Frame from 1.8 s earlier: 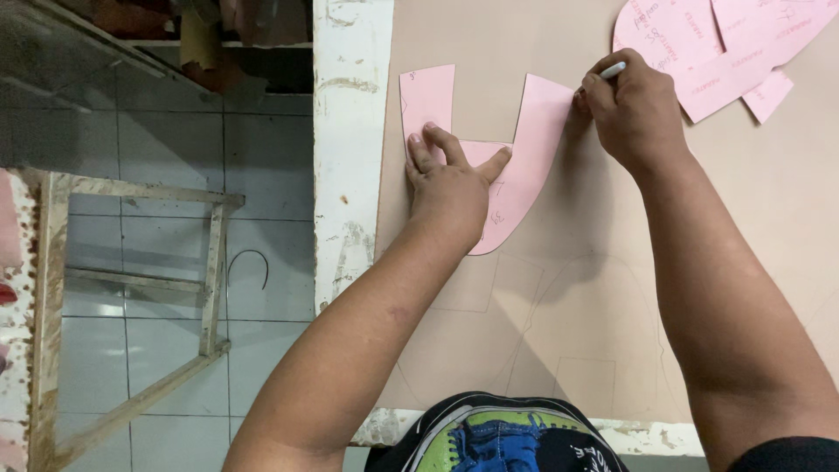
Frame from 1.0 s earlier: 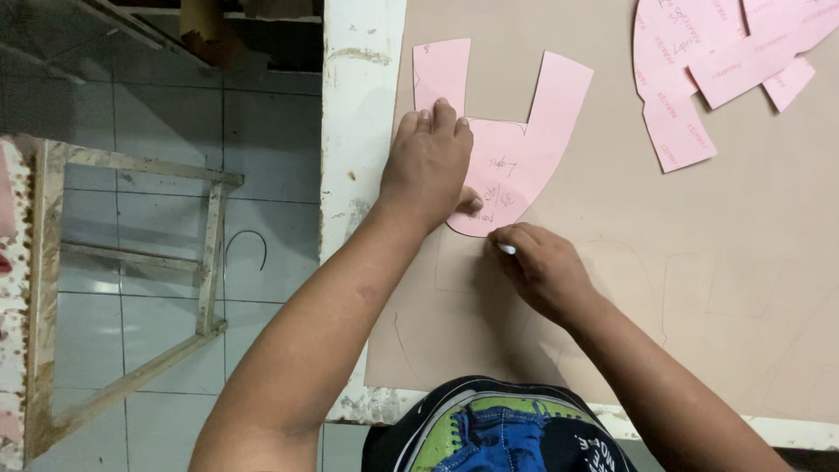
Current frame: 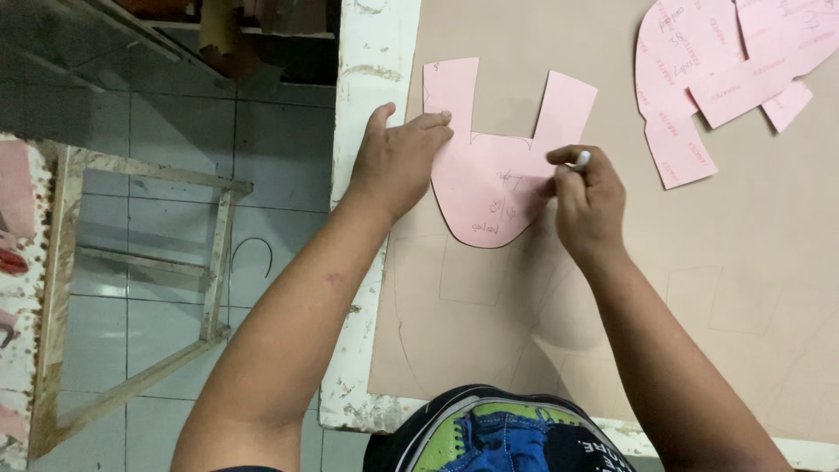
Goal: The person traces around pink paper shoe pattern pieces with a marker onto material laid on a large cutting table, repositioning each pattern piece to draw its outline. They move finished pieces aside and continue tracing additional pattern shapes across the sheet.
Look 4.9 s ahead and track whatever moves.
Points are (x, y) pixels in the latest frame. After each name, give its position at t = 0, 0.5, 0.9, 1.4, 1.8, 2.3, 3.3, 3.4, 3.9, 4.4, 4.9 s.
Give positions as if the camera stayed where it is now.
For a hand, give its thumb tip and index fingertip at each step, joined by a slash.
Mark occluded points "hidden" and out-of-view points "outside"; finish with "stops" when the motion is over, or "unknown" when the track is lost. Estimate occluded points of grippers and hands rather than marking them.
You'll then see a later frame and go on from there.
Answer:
pink U-shaped paper pattern: (498, 164) (534, 180) (728, 282) (756, 349) (804, 357) outside (743, 190) (739, 189) (738, 190) (758, 193) (745, 188)
white marker pen: (578, 163) (628, 170) (792, 332) (767, 397) (831, 426) (762, 190) (720, 176) (722, 177) (725, 177) (719, 177) (709, 156)
left hand: (429, 150)/(447, 134) (432, 179)/(430, 164) (435, 194)/(428, 167) (638, 161)/(623, 92) (762, 186)/(780, 138) (547, 231)/(552, 185) (540, 236)/(541, 206) stops
right hand: (562, 167)/(552, 155) (602, 166)/(605, 157) (750, 321)/(736, 298) (735, 381)/(754, 361) (790, 397)/(791, 379) (728, 189)/(732, 176) (686, 197)/(697, 164) (685, 198)/(696, 163) (684, 200)/(697, 165) (672, 218)/(696, 163) (671, 174)/(700, 146)

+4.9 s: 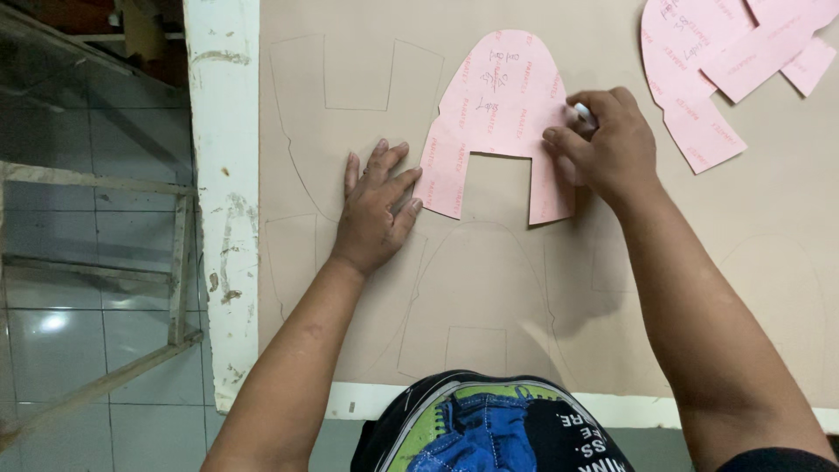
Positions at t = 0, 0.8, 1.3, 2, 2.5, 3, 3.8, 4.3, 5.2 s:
white marker pen: (582, 114) (567, 74) (573, 62) (554, 55) (554, 60) (556, 62) (557, 57) (556, 58) (581, 171)
left hand: (417, 203)/(419, 174) (417, 204)/(421, 176) (417, 205)/(417, 181) (423, 214)/(417, 181) (423, 214)/(417, 184) (422, 211)/(416, 183) (420, 213)/(429, 189) (456, 226)/(432, 170) (445, 219)/(433, 171)
right hand: (548, 137)/(576, 106) (530, 129)/(552, 57) (533, 106)/(556, 58) (523, 103)/(535, 41) (524, 122)/(534, 38) (524, 122)/(533, 34) (528, 123)/(545, 48) (528, 123)/(543, 52) (542, 218)/(576, 146)

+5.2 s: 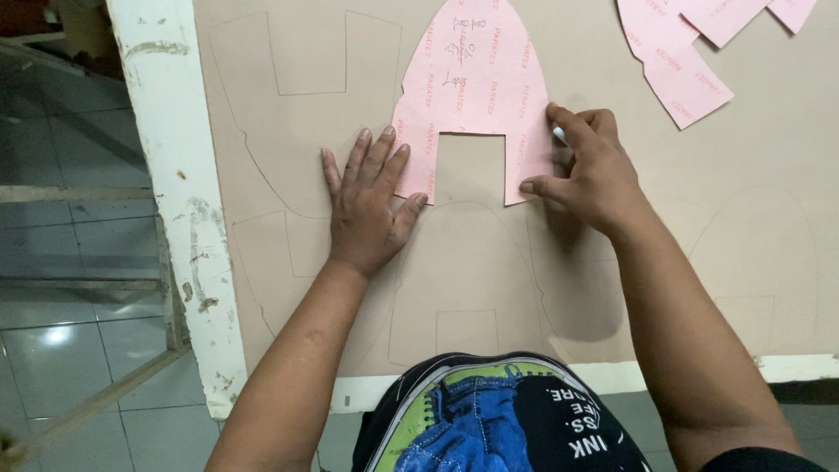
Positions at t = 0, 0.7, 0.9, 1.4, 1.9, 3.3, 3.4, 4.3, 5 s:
left hand: (422, 200)/(404, 150) (423, 201)/(406, 151) (426, 203)/(401, 149) (409, 205)/(397, 153) (409, 204)/(401, 157) (413, 203)/(384, 173) (413, 203)/(384, 174) (416, 202)/(388, 177) (414, 198)/(416, 170)
right hand: (523, 190)/(552, 109) (524, 197)/(557, 121) (527, 190)/(554, 120) (539, 184)/(552, 121) (538, 181)/(553, 119) (536, 185)/(554, 121) (536, 185)/(553, 120) (541, 181)/(552, 117) (536, 178)/(553, 115)

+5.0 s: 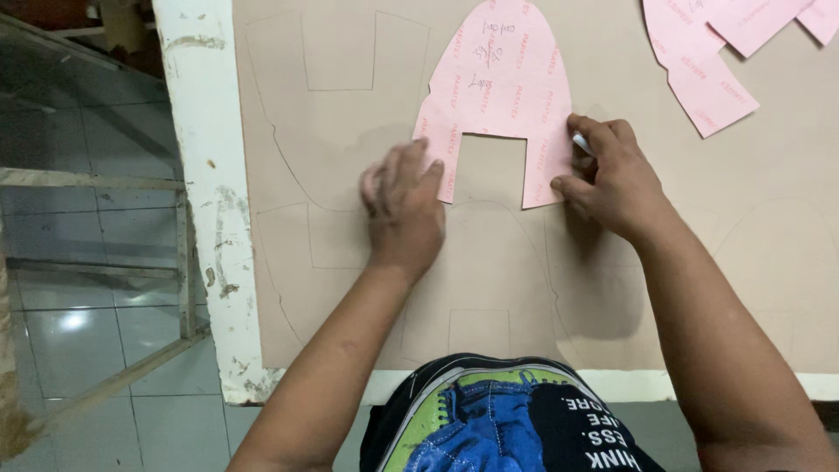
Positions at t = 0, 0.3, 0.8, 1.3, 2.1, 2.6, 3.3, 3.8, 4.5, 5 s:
white marker pen: (581, 142) (578, 140) (548, 36) (408, 151) (443, 50) outside (606, 197) (608, 210) (554, 225) (544, 179)
left hand: (433, 198)/(437, 171) (529, 191)/(504, 126) (536, 187)/(512, 115) (545, 203)/(517, 143) (527, 183)/(509, 89) (524, 196)/(530, 66) (532, 199)/(527, 67) (531, 200)/(526, 68) (531, 197)/(525, 69) (501, 146)/(521, 73)
right hand: (556, 183)/(576, 121) (555, 180)/(573, 120) (521, 54)/(519, 48) (408, 167)/(409, 159) (435, 58)/(443, 53) outside (592, 199)/(596, 190) (591, 211)/(596, 202) (540, 226)/(538, 216) (531, 184)/(541, 172)

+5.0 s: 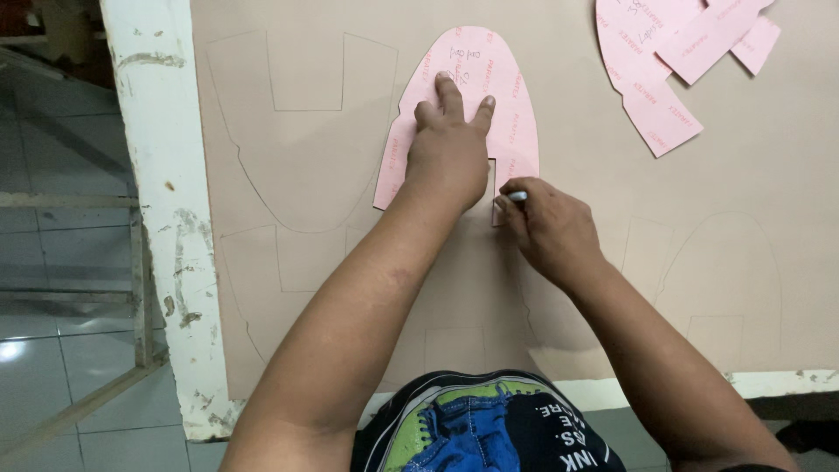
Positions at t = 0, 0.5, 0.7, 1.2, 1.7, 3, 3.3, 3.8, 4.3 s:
white marker pen: (514, 197) (509, 163) (506, 160) (453, 150) (451, 216) (492, 174) (552, 144) hidden hidden
pile of pink paper patterns: (673, 46) (673, 46) (673, 46) (673, 46) (673, 46) (673, 46) (673, 46) outside outside
left hand: (471, 165)/(488, 96) (402, 145)/(444, 105) (404, 141)/(444, 108) (410, 149)/(444, 104) (401, 155)/(451, 102) (415, 183)/(429, 142) (413, 177)/(419, 147) (418, 195)/(409, 144) (418, 199)/(404, 142)
right hand: (502, 202)/(510, 190) (495, 162)/(507, 148) (493, 161)/(503, 146) (440, 159)/(444, 143) (439, 223)/(441, 212) (488, 182)/(475, 161) (521, 147)/(538, 123) (634, 88)/(664, 56) (731, 53)/(789, 30)

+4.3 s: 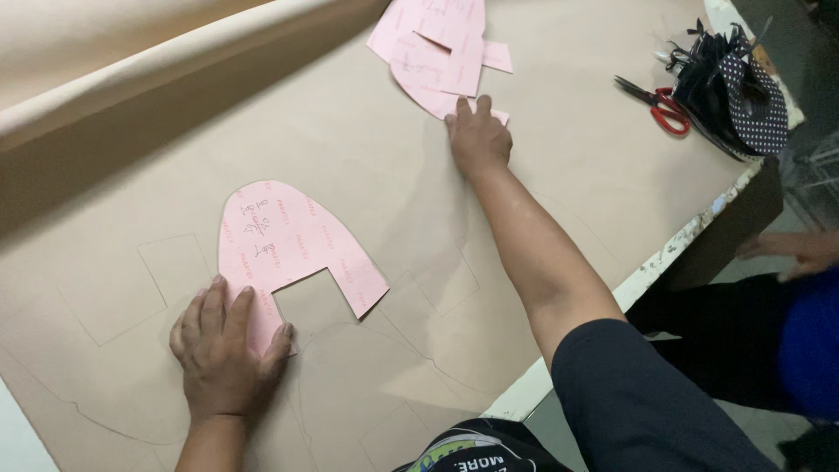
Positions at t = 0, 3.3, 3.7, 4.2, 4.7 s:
bundle of black and polka-dot shoe uppers: (732, 94) (741, 69) (729, 68) outside outside
right hand: (431, 113)/(453, 85) (719, 110)/(756, 80) (743, 91)/(750, 69) outside/(352, 409) outside

